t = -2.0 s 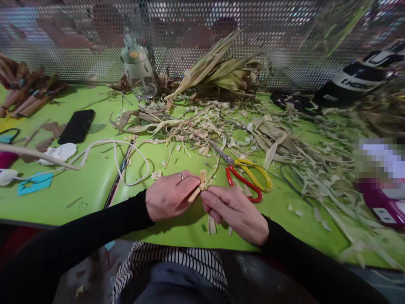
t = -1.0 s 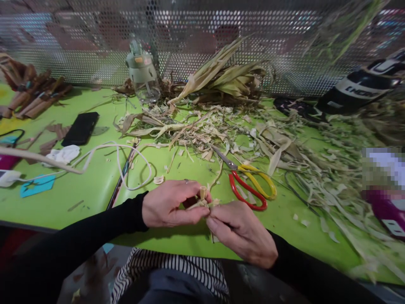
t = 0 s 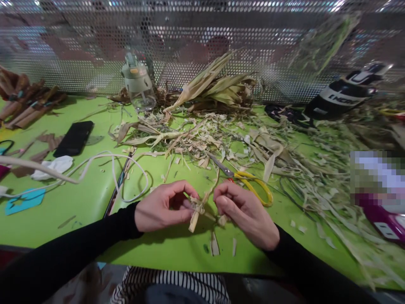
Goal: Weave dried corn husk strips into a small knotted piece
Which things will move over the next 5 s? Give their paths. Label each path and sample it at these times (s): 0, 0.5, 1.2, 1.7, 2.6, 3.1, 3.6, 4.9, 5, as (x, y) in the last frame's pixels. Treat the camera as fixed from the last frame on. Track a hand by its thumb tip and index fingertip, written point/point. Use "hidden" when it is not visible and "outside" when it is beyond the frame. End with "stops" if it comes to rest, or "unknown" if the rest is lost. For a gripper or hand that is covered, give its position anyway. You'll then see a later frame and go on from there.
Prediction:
small knotted corn husk piece: (197, 209) (198, 205) (204, 215) (201, 210) (200, 202) (196, 214) (205, 213) (201, 188) (201, 187)
left hand: (199, 212)/(196, 202) (199, 205)/(198, 205) (212, 223)/(209, 222) (201, 210)/(195, 216) (195, 201)/(191, 200) (199, 213)/(185, 221) (202, 210)/(193, 225) (194, 183)/(196, 196) (195, 183)/(195, 195)
right hand: (213, 199)/(215, 207) (201, 211)/(213, 221) (207, 200)/(223, 218) (205, 201)/(217, 220) (205, 196)/(210, 205) (195, 204)/(206, 215) (207, 198)/(220, 218) (190, 206)/(205, 220) (194, 202)/(209, 214)

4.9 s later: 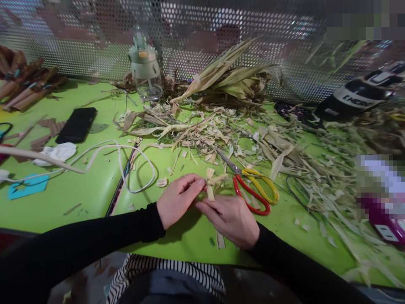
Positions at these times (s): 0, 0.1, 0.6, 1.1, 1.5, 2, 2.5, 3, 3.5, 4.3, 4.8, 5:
small knotted corn husk piece: (211, 183) (212, 183) (215, 188) (211, 195) (211, 203) (210, 196) (210, 191) (211, 198) (208, 197) (210, 185) (215, 179) (213, 191)
left hand: (205, 178)/(205, 192) (206, 178)/(204, 190) (216, 193)/(209, 189) (213, 194)/(202, 203) (210, 203)/(203, 208) (207, 199)/(201, 205) (210, 198)/(211, 184) (205, 203)/(210, 196) (210, 200)/(206, 197) (212, 185)/(215, 176) (219, 182)/(203, 177) (221, 192)/(204, 187)
right hand: (199, 201)/(212, 215) (204, 197)/(218, 209) (221, 181)/(223, 183) (215, 190)/(218, 197) (212, 200)/(223, 213) (212, 193)/(219, 206) (207, 200)/(209, 209) (209, 212)/(220, 225) (212, 191)/(222, 208) (226, 178)/(222, 192) (218, 185)/(220, 191) (210, 198)/(211, 181)

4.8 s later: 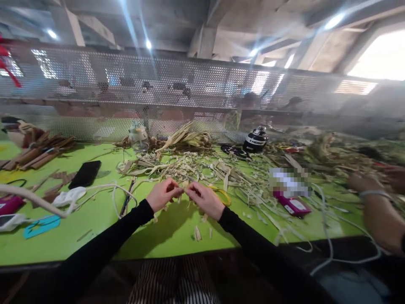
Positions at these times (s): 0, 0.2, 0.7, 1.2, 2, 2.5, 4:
small knotted corn husk piece: (184, 188) (184, 195) (192, 215) (190, 214) (178, 192) (176, 189) (181, 202)
left hand: (185, 188)/(178, 191) (186, 192)/(179, 196) (193, 206)/(184, 213) (187, 204)/(179, 216) (183, 191)/(180, 193) (177, 190)/(177, 188) (183, 208)/(186, 209)
right hand: (185, 190)/(188, 196) (182, 198)/(182, 191) (190, 214)/(192, 211) (190, 217)/(191, 217) (211, 185)/(210, 187) (192, 193)/(194, 197) (169, 164)/(167, 159)

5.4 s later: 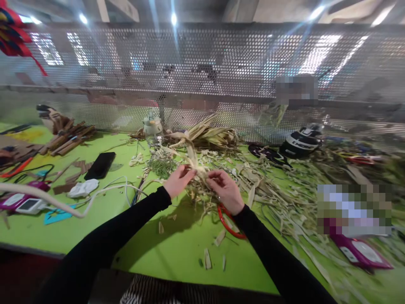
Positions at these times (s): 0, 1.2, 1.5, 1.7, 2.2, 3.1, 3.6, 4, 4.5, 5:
red and yellow handled scissors: (228, 218) (228, 218) (228, 218) (228, 218) (228, 218) (228, 218) (228, 218) (226, 209) (230, 204) (223, 204)
bunch of long dried corn husks: (194, 162) (226, 172) (224, 170) (224, 165) (238, 159) (171, 162) stops
broad pale corn husk leaf: hidden (254, 178) (257, 182) (259, 181) (269, 169) (241, 175) (208, 187) (189, 197) stops
left hand: (196, 169)/(195, 171) (221, 179)/(217, 180) (220, 172)/(220, 180) (226, 168)/(222, 177) (233, 166)/(231, 174) (205, 161)/(203, 156) (213, 168)/(215, 175) (203, 181)/(202, 187) (196, 178)/(188, 185) (195, 179)/(188, 185)
right hand: (206, 179)/(208, 177) (226, 171)/(226, 180) (231, 171)/(228, 181) (238, 170)/(233, 182) (243, 164)/(245, 177) (225, 183)/(228, 194) (209, 195)/(211, 212) (230, 220)/(233, 211) (232, 213)/(229, 200) (213, 208)/(219, 200)

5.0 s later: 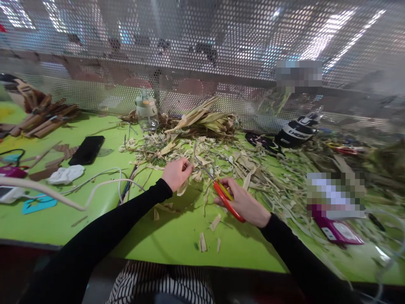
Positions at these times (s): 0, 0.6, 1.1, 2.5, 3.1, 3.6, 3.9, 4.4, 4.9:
red and yellow handled scissors: (222, 191) (223, 190) (228, 180) (233, 185) stops
broad pale corn husk leaf: (184, 183) (184, 187) (187, 180) (203, 177) (200, 177) (198, 185) (208, 175) (204, 173) (206, 168)
left hand: (194, 165)/(186, 172) (197, 170)/(190, 175) (192, 162)/(195, 167) (196, 179)/(197, 179) (198, 178)/(195, 179) (184, 169)/(184, 168) (178, 162)/(177, 161) (205, 188)/(197, 183) (197, 179)/(197, 172)
right hand: (211, 195)/(217, 186) (211, 195)/(218, 189) (227, 184)/(231, 179) (201, 176)/(204, 179) (199, 179)/(205, 184) (196, 181)/(203, 184) (207, 173)/(209, 175) (205, 170)/(206, 179) (201, 176)/(204, 176)

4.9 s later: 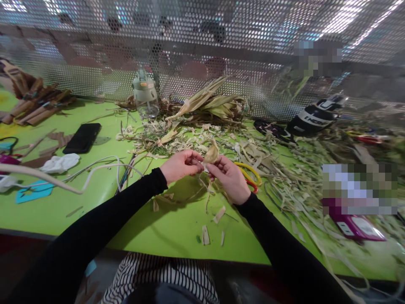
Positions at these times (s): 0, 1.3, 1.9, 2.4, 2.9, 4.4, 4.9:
red and yellow handled scissors: (247, 175) (247, 175) (247, 175) (247, 175) (247, 175) (247, 175) (237, 183)
broad pale corn husk leaf: (211, 156) (204, 161) (205, 159) (195, 157) (202, 155) (196, 150) (193, 152)
left hand: (201, 169)/(201, 161) (190, 155)/(193, 144) (208, 168)/(202, 167) (198, 162)/(196, 162) (205, 168)/(200, 165) (194, 150)/(191, 151) (194, 152)/(192, 153)
right hand: (205, 165)/(208, 166) (201, 175)/(204, 174) (200, 175)/(202, 173) (205, 175)/(199, 170) (203, 172)/(205, 174) (253, 181)/(255, 177) (247, 188)/(252, 184)

